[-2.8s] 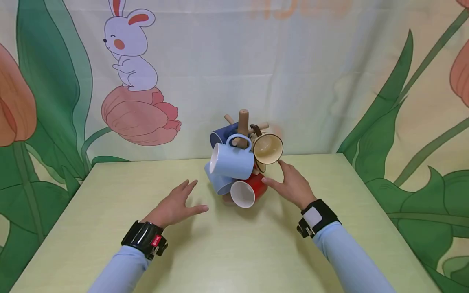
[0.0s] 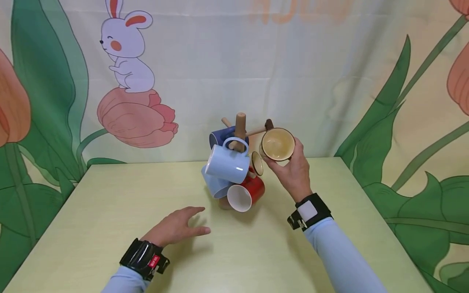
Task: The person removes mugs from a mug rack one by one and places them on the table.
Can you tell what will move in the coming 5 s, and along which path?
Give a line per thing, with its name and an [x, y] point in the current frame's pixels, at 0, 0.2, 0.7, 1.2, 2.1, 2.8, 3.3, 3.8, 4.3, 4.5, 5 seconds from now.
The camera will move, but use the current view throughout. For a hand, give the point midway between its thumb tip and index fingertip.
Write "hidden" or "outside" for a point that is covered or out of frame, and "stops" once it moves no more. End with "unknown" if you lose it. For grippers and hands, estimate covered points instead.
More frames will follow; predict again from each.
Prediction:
cream patterned mug with brown handle: [278, 146] [285, 147] [292, 157] [292, 171] [278, 195] [259, 215] [248, 228] [243, 231] [242, 234] [236, 230] [209, 217]
left hand: [205, 210] [205, 209] [207, 211] [207, 212] [209, 214] [214, 211] [222, 214] [226, 230] [222, 230] [217, 225] [194, 214]
right hand: [267, 148] [273, 148] [282, 156] [282, 166] [270, 188] [252, 206] [243, 218] [239, 221] [237, 219] [238, 212] [257, 203]

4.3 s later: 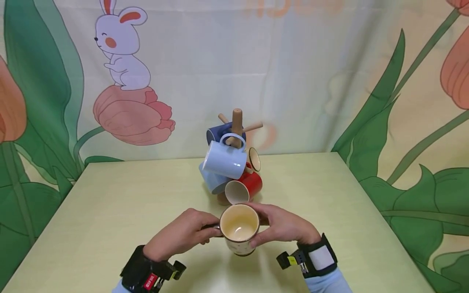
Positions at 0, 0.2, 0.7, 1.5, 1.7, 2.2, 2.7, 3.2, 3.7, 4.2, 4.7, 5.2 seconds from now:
cream patterned mug with brown handle: [240, 229] [234, 225] [207, 213] [152, 190] [144, 185] [128, 179] [121, 182] stops
left hand: [220, 225] [215, 221] [193, 211] [149, 192] [142, 188] [129, 183] [123, 186] [123, 187] [122, 188] [121, 193] [119, 199] [135, 195]
right hand: [235, 215] [236, 208] [254, 199] [260, 196] unknown

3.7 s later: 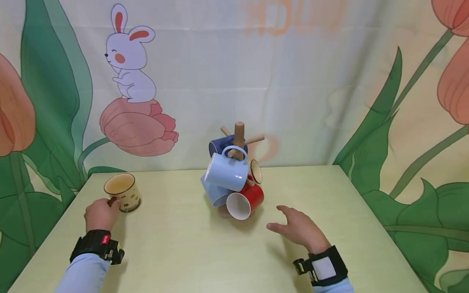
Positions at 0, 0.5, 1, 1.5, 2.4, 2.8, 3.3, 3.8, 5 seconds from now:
left hand: [124, 198] [122, 203] [120, 209] [136, 205] [164, 193] [176, 178] [183, 165] [194, 151] [223, 133]
right hand: [264, 209] [262, 208] [263, 208] [264, 205] [262, 195] [259, 185] [257, 174] [257, 157] [248, 141]

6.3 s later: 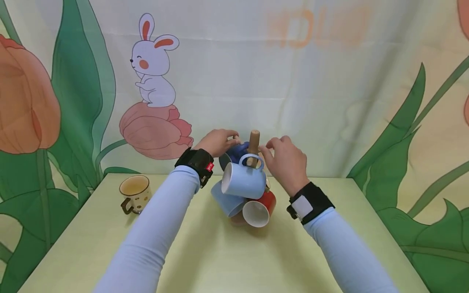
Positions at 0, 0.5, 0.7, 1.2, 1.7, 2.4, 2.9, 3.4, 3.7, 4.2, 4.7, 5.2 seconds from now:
light blue mug: [244, 181] [241, 181] [241, 181] [247, 180] [251, 179] [256, 177] stops
left hand: [234, 142] [234, 141] [233, 142] [231, 143] [228, 144] [228, 147] [227, 149] [227, 148] [227, 148] [212, 152] [195, 180] [196, 211]
right hand: [255, 149] [245, 163] [244, 164] [249, 161] [252, 158] [254, 156] [253, 153] [254, 150] [255, 150] [269, 153] [265, 173] [256, 175]

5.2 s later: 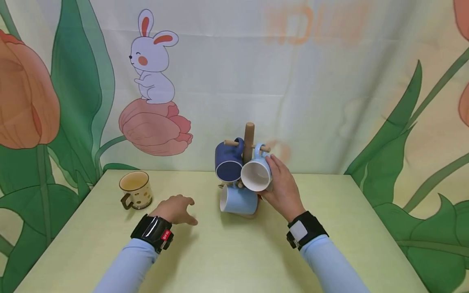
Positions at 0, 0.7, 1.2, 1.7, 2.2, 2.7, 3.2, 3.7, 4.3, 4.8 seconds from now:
light blue mug: [257, 174] [258, 173] [273, 173] [288, 186] [281, 198] [269, 217] [251, 249] [244, 255] [242, 259] [227, 247]
left hand: [195, 207] [196, 208] [198, 209] [199, 211] [200, 211] [204, 215] [217, 220] [228, 234] [221, 240] [205, 235]
right hand: [254, 172] [255, 171] [266, 172] [276, 183] [271, 194] [260, 210] [244, 236] [239, 240] [238, 239] [240, 227]

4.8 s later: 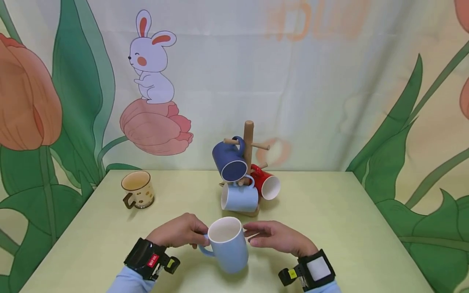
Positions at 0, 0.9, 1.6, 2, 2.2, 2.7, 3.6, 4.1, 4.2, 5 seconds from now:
light blue mug: [228, 244] [193, 202] [177, 187] [170, 186] [168, 189] [166, 191] [164, 187] stops
left hand: [206, 233] [180, 204] [170, 190] [164, 190] [162, 193] [161, 193] [170, 178] [189, 158] [194, 154] [223, 141]
right hand: [240, 225] [257, 214] [263, 210] [264, 210] [264, 211] [263, 211] [265, 203] [263, 175] [262, 169] [253, 149]

